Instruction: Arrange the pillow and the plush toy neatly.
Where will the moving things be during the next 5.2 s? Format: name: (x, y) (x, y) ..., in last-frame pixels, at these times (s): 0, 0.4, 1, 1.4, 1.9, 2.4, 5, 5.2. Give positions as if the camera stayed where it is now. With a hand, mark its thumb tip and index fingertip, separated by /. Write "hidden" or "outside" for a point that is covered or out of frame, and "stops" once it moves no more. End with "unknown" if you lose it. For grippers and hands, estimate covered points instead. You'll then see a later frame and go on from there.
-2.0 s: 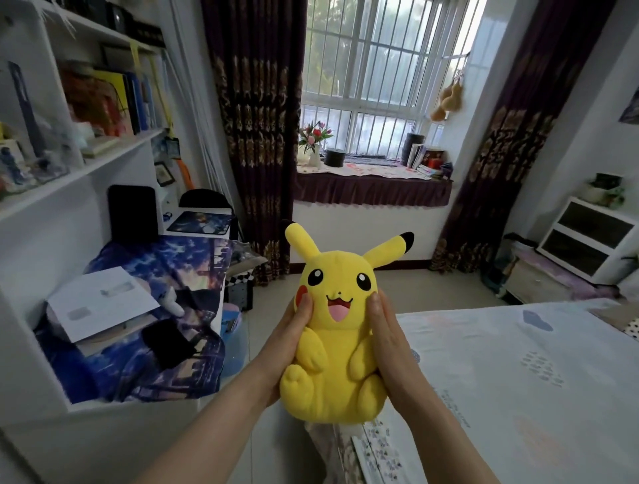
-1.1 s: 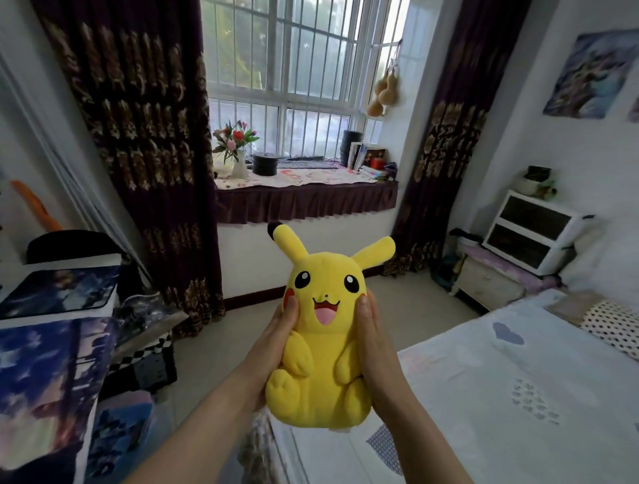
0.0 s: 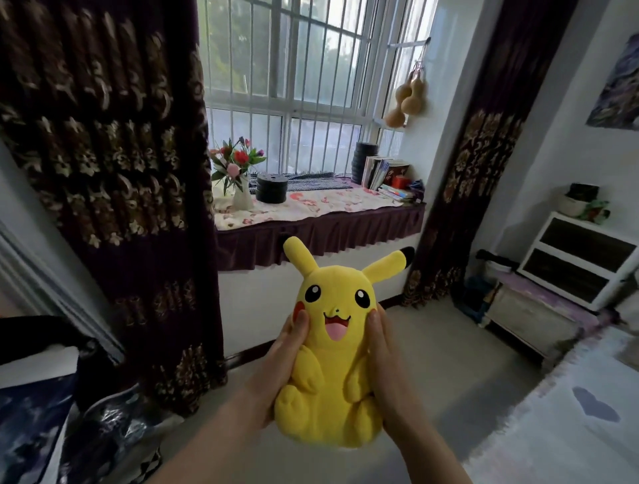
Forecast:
yellow Pikachu plush toy: (332, 353) (323, 289) (348, 243) (366, 236) (364, 214) (357, 199) (608, 247) (632, 251)
left hand: (306, 309)/(320, 307) (304, 255)/(317, 258) (339, 214)/(352, 227) (360, 210)/(372, 223) (358, 195)/(371, 206) (354, 179)/(369, 193) (604, 234)/(604, 242) (628, 238)/(634, 245)
right hand: (375, 314)/(360, 298) (352, 258)/(343, 251) (368, 216)/(364, 213) (383, 209)/(383, 207) (377, 191)/(379, 190) (367, 180)/(368, 177) (631, 224)/(638, 226) outside

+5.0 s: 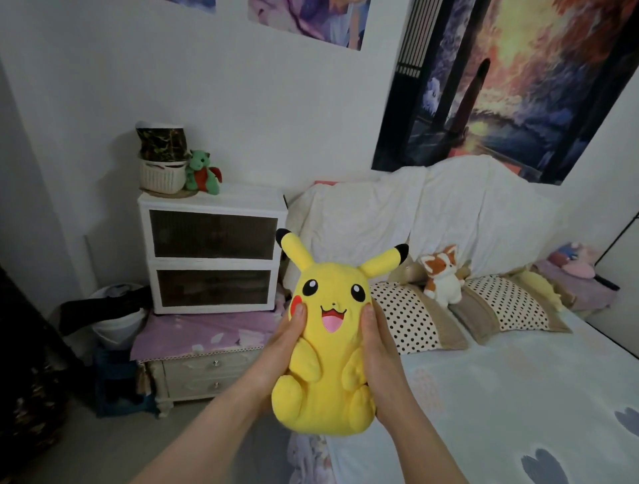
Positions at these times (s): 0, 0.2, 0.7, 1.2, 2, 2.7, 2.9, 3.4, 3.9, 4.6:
yellow Pikachu plush toy: (327, 345) (347, 322) (356, 297) (322, 295) (305, 304) (303, 297) stops
left hand: (292, 297)/(293, 301) (327, 280)/(331, 280) (349, 262)/(346, 257) (329, 281)/(311, 264) (308, 298)/(296, 279) (307, 300)/(294, 277) (308, 299)/(289, 283) (297, 317)/(292, 321) (296, 330)/(290, 322) (368, 320)/(360, 306)
right hand: (371, 306)/(370, 288) (389, 273)/(382, 263) (367, 256)/(371, 249) (327, 266)/(331, 257) (310, 287)/(313, 278) (312, 288)/(315, 279) (313, 301)/(314, 292) (298, 330)/(298, 331) (319, 337)/(319, 327) (380, 328)/(384, 317)

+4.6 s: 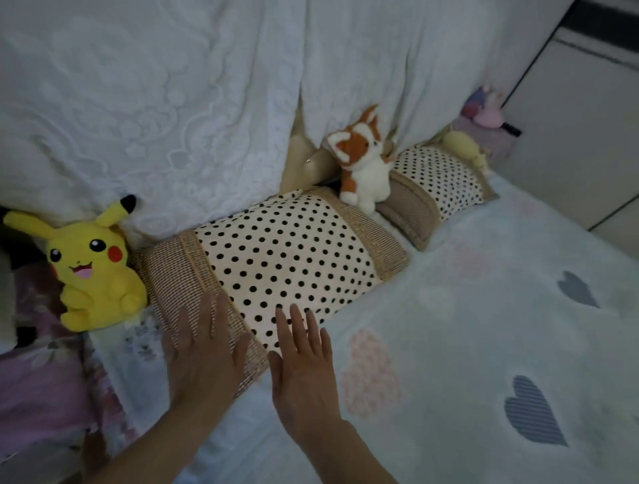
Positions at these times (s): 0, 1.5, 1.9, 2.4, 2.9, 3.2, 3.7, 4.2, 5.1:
left hand: (246, 330)/(220, 295) (426, 335)/(406, 318) (420, 293)/(416, 274) (396, 292)/(391, 270) (372, 356)/(377, 337) (375, 348)/(374, 323) outside outside/(231, 463) outside
right hand: (275, 346)/(281, 311) (469, 353)/(473, 321) (440, 277)/(443, 259) (398, 271)/(402, 258) (393, 344)/(381, 329) (377, 328)/(375, 310) outside outside outside

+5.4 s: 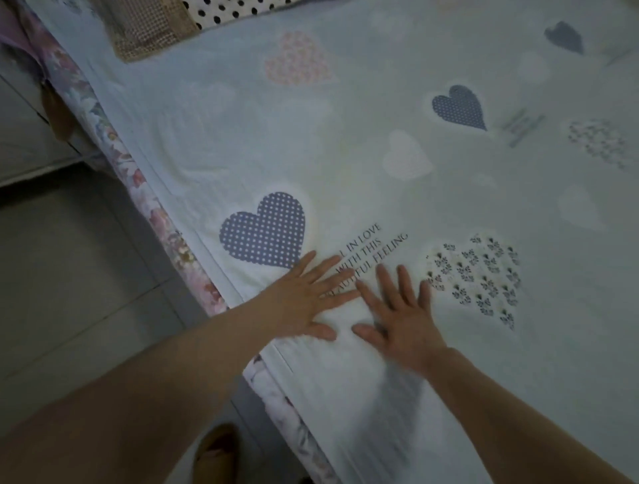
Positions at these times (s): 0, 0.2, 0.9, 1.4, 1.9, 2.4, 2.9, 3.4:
left hand: (336, 329)/(355, 285) (301, 378)/(328, 346) outside/(448, 461) outside outside outside outside outside
right hand: (355, 326)/(362, 282) (329, 402)/(336, 348) outside/(456, 458) outside outside outside outside outside

